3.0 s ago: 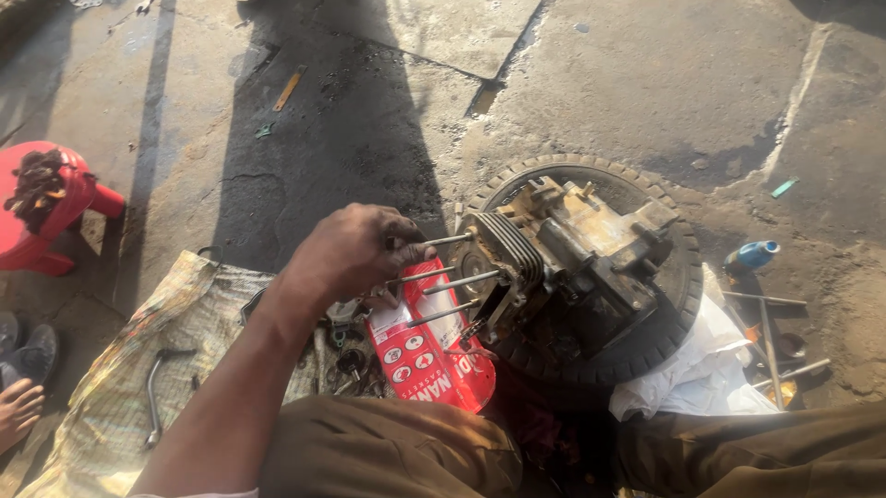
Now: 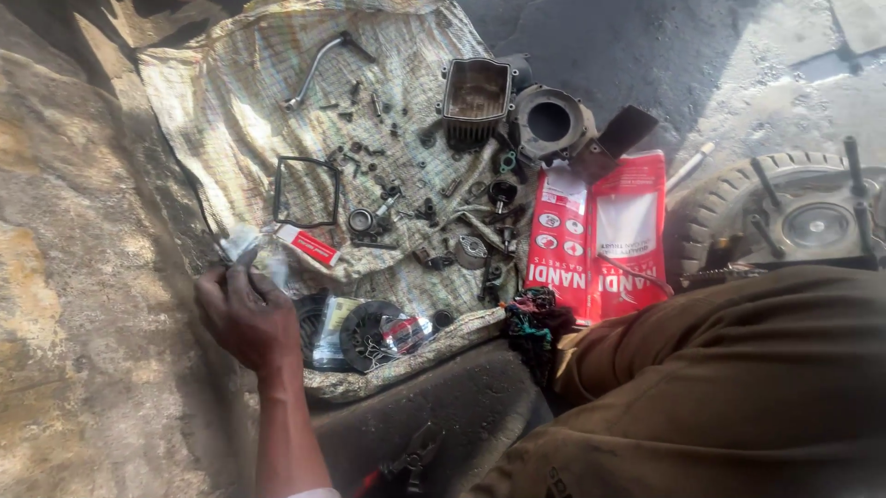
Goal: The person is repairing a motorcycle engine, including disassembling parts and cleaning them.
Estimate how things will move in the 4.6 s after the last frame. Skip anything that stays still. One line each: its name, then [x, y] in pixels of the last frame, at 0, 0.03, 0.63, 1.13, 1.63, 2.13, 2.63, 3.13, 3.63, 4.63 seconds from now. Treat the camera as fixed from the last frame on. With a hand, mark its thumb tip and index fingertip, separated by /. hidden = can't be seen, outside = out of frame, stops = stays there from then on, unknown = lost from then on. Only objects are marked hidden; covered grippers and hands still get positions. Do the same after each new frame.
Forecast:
black cylinder head gasket: hidden hidden hidden outside [807, 286] outside outside outside outside outside

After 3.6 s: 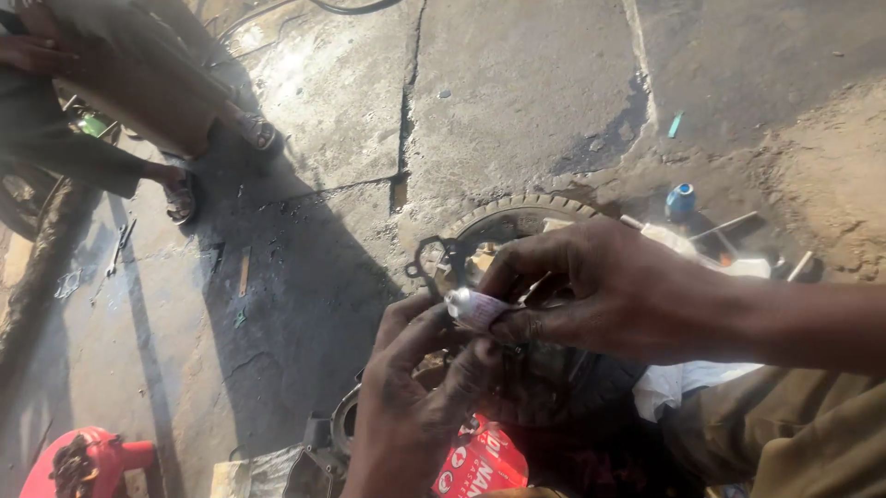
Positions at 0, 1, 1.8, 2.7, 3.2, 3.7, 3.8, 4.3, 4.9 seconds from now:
black cylinder head gasket: [457, 277] [535, 461] [522, 461] hidden hidden [392, 405] [410, 388] [480, 352] [471, 348]
small sealant tube: [478, 310] [472, 381] [475, 365] [254, 417] hidden hidden hidden hidden hidden
left hand: [489, 348]/[477, 304] [510, 418]/[516, 400] [500, 397]/[512, 383] [295, 448]/[293, 473] outside [330, 447]/[295, 361] [367, 423]/[327, 334] [444, 379]/[451, 358] [439, 367]/[447, 358]
right hand: [513, 335]/[487, 320] [483, 404]/[471, 385] [480, 370]/[456, 349] [406, 398]/[355, 383] [417, 357]/[431, 352] [431, 333]/[430, 326] [444, 335]/[432, 319] [471, 301]/[478, 317] [471, 311]/[463, 312]

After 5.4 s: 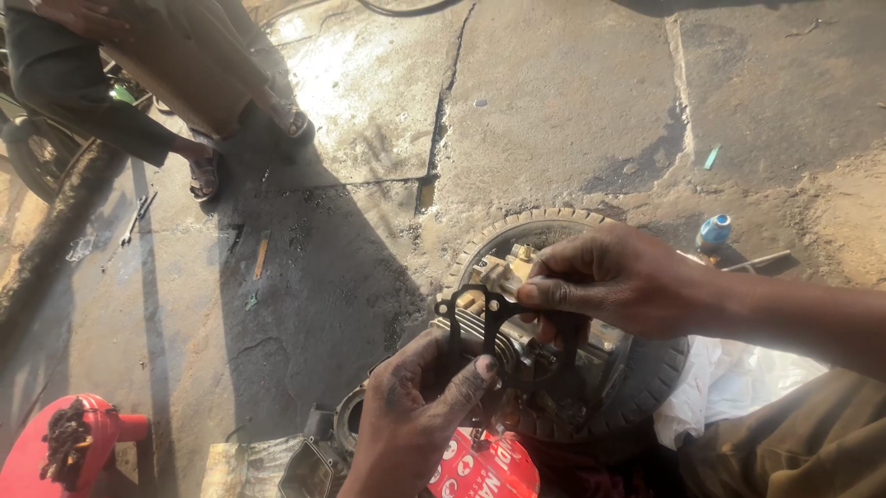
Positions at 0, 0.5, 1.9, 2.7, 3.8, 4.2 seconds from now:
black cylinder head gasket: [512, 346] [497, 336] [496, 328] [470, 316] [483, 304] [468, 293]
left hand: [484, 363]/[487, 353] [468, 358]/[467, 352] [457, 339]/[459, 330] [435, 332]/[436, 332] [464, 343]/[465, 336] [449, 334]/[451, 323]
right hand: [534, 303]/[524, 313] [536, 271]/[525, 298] [523, 284]/[516, 304] [507, 314]/[482, 296] [532, 303]/[515, 304] [534, 290]/[522, 307]

